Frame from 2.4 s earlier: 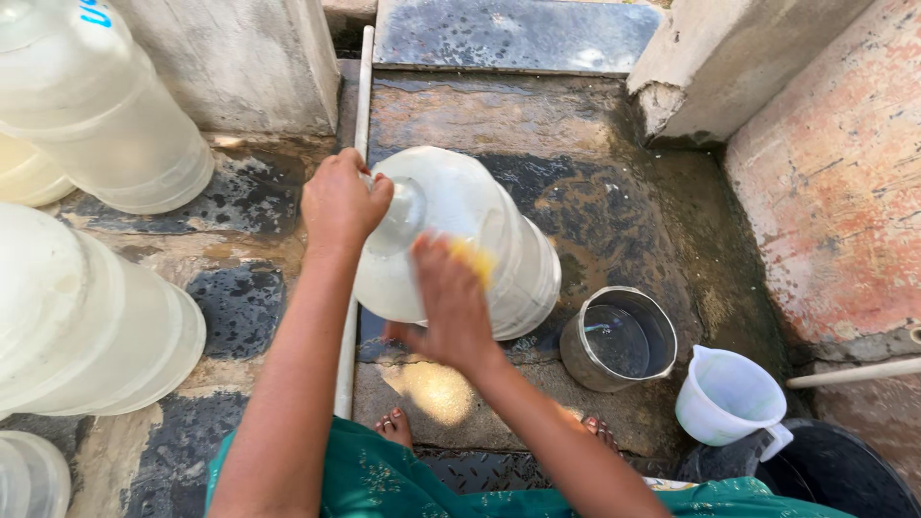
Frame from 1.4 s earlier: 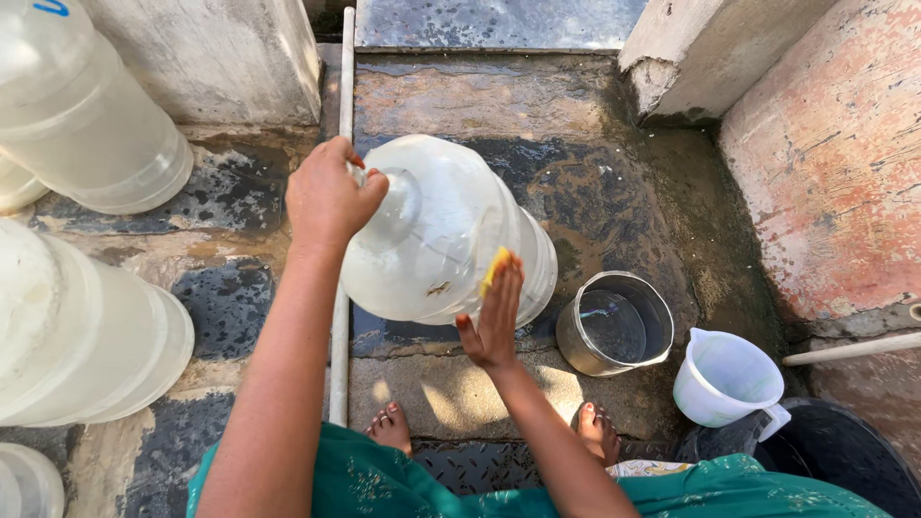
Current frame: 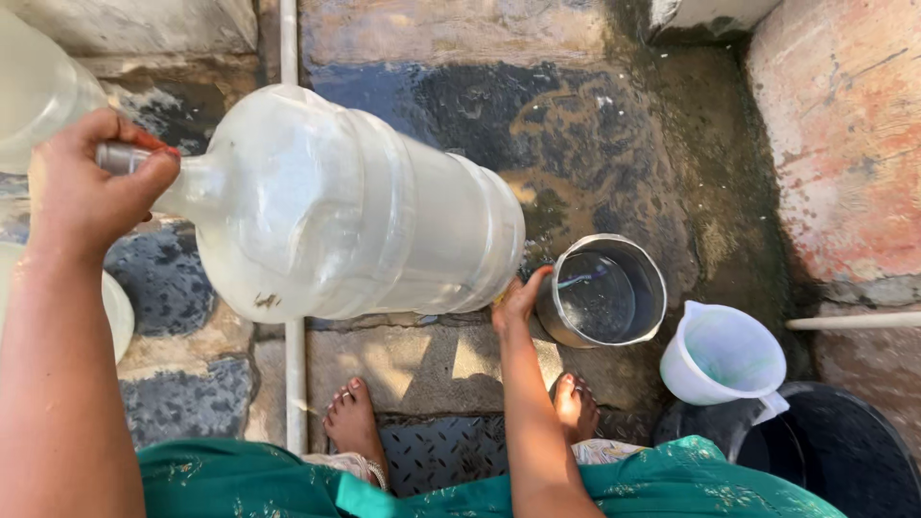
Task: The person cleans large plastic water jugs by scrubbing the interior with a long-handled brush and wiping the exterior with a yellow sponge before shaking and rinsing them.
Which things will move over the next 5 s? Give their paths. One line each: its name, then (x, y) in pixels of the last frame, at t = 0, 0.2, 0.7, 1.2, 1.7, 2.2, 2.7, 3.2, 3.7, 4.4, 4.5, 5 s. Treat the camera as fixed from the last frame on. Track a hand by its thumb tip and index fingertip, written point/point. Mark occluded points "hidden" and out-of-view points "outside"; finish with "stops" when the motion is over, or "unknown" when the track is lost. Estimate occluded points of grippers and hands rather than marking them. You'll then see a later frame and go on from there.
large translucent plastic water jug: (345, 211) (340, 219) (331, 207) (346, 209) (348, 202) (350, 200) (347, 203) (340, 220) (359, 217) (376, 253) (375, 256) (397, 258)
yellow sponge: (502, 298) (526, 252) (430, 219) (384, 137) (449, 211) (412, 257) (428, 226) (443, 196) (487, 200) (366, 122) (353, 109) (434, 173)
left hand: (172, 156)/(154, 157) (149, 157)/(129, 152) (133, 149)/(110, 144) (151, 140)/(125, 141) (161, 138)/(144, 145) (158, 128)/(134, 143) (139, 142)/(120, 140) (173, 161)/(84, 160) (231, 138)/(191, 117) (311, 155)/(280, 144) (311, 167)/(277, 161) (344, 164)/(309, 147)
right hand: (552, 265)/(501, 254) (550, 250)/(514, 237) (403, 283)/(435, 209) (405, 187)/(381, 127) (413, 269)/(449, 215) (366, 323)/(412, 261) (538, 248)/(509, 247) (420, 236)/(427, 196) (483, 211)/(485, 185) (364, 170)/(366, 111) (355, 144)/(355, 92) (199, 350)/(250, 233)

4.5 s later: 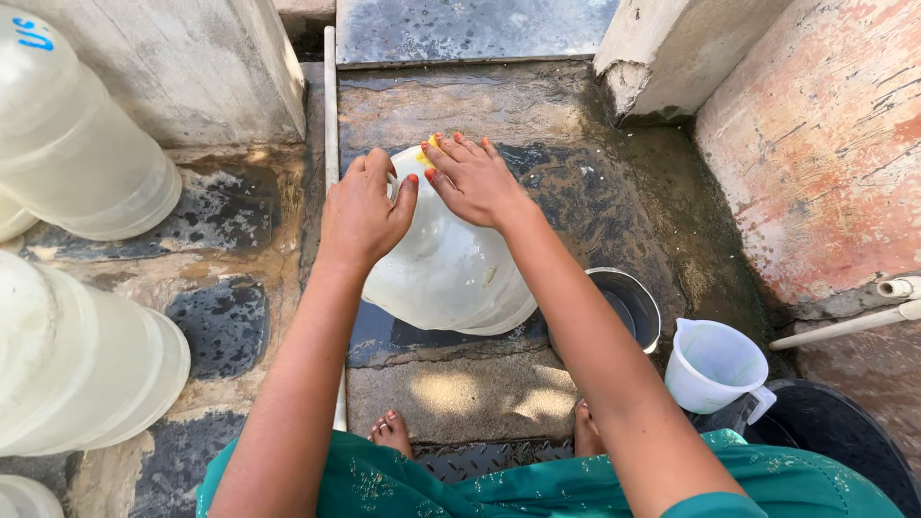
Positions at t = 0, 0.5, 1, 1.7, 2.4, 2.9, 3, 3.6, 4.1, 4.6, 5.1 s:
large translucent plastic water jug: (448, 245) (463, 247) (381, 244) (381, 278) (359, 227) stops
yellow sponge: (429, 151) (475, 205) (508, 243) (504, 272) (476, 229) (468, 266) (466, 273) (466, 278) (466, 282) (474, 261) (485, 230)
left hand: (410, 180)/(386, 178) (432, 179)/(407, 169) (247, 203)/(244, 203) (337, 210)/(303, 198) (444, 224)/(438, 210) (439, 210)/(440, 205) stops
right hand: (431, 173)/(428, 142) (316, 314)/(353, 234) (490, 266)/(512, 241) (484, 266)/(499, 281) (497, 246)/(475, 235) (483, 296)/(444, 287) (467, 293)/(431, 290) (478, 308)/(445, 298) (469, 294)/(439, 303) (483, 264)/(446, 265) (510, 237)/(479, 231)

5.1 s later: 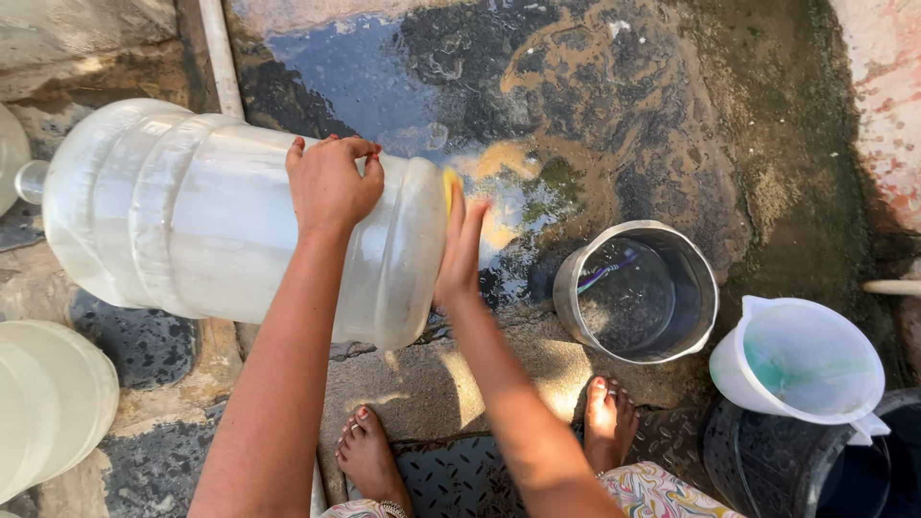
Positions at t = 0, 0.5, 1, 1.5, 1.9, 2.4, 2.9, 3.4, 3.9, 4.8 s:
large translucent plastic water jug: (242, 224) (260, 230) (245, 215) (250, 278) (291, 218) (271, 244) (268, 245) (270, 212) (270, 214) (273, 193)
yellow sponge: (450, 187) (411, 309) (377, 277) (392, 183) (472, 231) (457, 280) (443, 145) (396, 264) (433, 250) (405, 302)
left hand: (370, 162)/(375, 153) (379, 158)/(383, 153) (376, 153)/(377, 147) (343, 174)/(359, 181) (154, 166)/(80, 155) (134, 204)/(60, 211) (340, 193)/(334, 157) (346, 144)/(343, 119) (347, 145)/(343, 123) (353, 130)/(350, 114)
right hand: (488, 205)/(446, 180) (393, 367)/(392, 296) (375, 377)/(375, 288) (399, 211)/(389, 190) (416, 311)/(473, 231) (420, 276)/(438, 258) (493, 120)/(429, 129) (405, 348)/(392, 283) (421, 333)/(426, 258) (402, 357)/(380, 316)

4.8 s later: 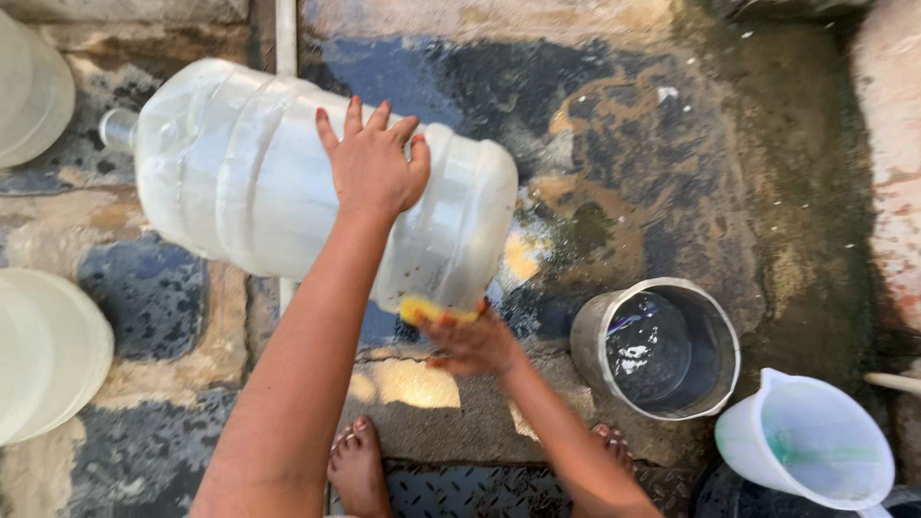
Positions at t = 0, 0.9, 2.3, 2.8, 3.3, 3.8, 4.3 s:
large translucent plastic water jug: (325, 187) (338, 179) (306, 205) (313, 202) (303, 195) (354, 256) (392, 326)
yellow sponge: (432, 312) (499, 277) (460, 154) (438, 201) (426, 338) (480, 196) (483, 243)
left hand: (415, 141)/(411, 126) (186, 129)/(104, 119) (415, 175)/(405, 154) (417, 155)/(413, 143) (412, 146)/(408, 137) (451, 180)/(446, 176) (314, 272)/(277, 248)
right hand: (417, 367)/(410, 322) (450, 314)/(514, 270) (502, 130)/(456, 150) (442, 266)/(450, 220) (407, 386)/(414, 342) (466, 233)/(475, 198) (457, 275)/(496, 222)

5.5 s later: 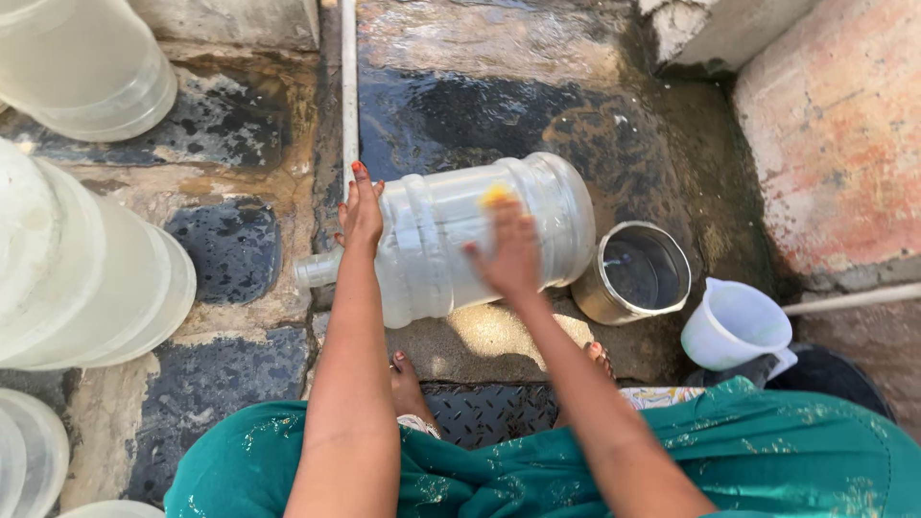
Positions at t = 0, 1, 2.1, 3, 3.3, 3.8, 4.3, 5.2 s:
large translucent plastic water jug: (463, 237) (470, 227) (465, 219) (473, 210) (473, 205) (477, 209) (470, 208) (476, 199)
yellow sponge: (497, 199) (601, 192) (558, 194) (599, 214) (538, 206) (401, 187) (480, 170) (449, 228)
left hand: (362, 169)/(380, 181) (376, 253)/(358, 248) (389, 209)/(357, 187) (360, 210)/(348, 191) (377, 217)/(349, 204) (388, 211)/(370, 189) (383, 208)/(368, 185) (384, 198)/(372, 173)
right hand: (463, 243)/(493, 199) (600, 186)/(597, 191) (537, 218)/(565, 182) (601, 210)/(588, 208) (609, 180)/(599, 185) (398, 218)/(395, 184) (459, 200)/(468, 172) (436, 291)/(445, 241)

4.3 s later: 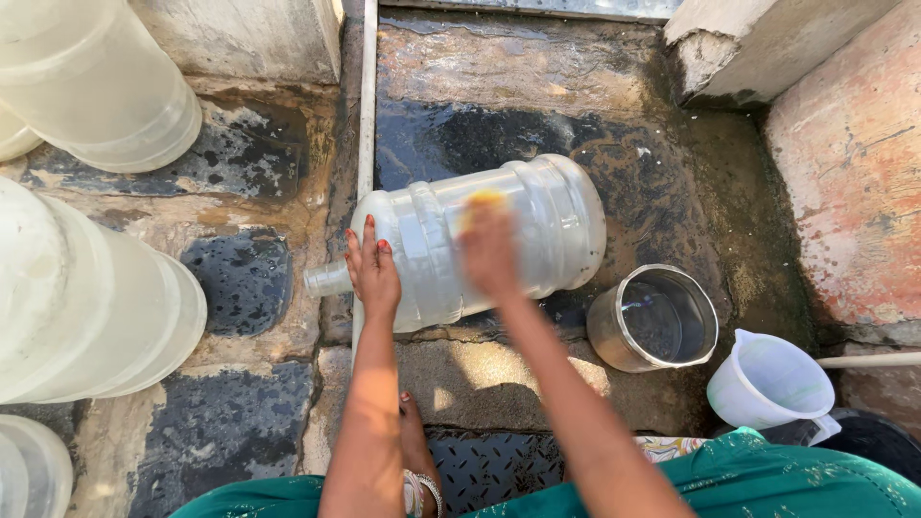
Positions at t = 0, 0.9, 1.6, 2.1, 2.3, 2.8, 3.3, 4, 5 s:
yellow sponge: (484, 206) (450, 263) (615, 210) (408, 233) (547, 219) (446, 274) (624, 225) (435, 236) (633, 249)
left hand: (383, 241)/(370, 218) (385, 231)/(374, 206) (396, 239)/(350, 242) (388, 242)/(355, 235) (392, 241)/(356, 231) (390, 243)/(356, 233) (365, 271)/(353, 250) (387, 246)/(359, 240) (378, 242)/(362, 236)
right hand: (461, 235)/(472, 207) (434, 327)/(446, 275) (601, 196)/(606, 220) (401, 282)/(400, 243) (540, 235)/(547, 211) (437, 320)/(433, 282) (621, 216)/(624, 225) (422, 277)/(418, 240) (610, 253)/(628, 249)

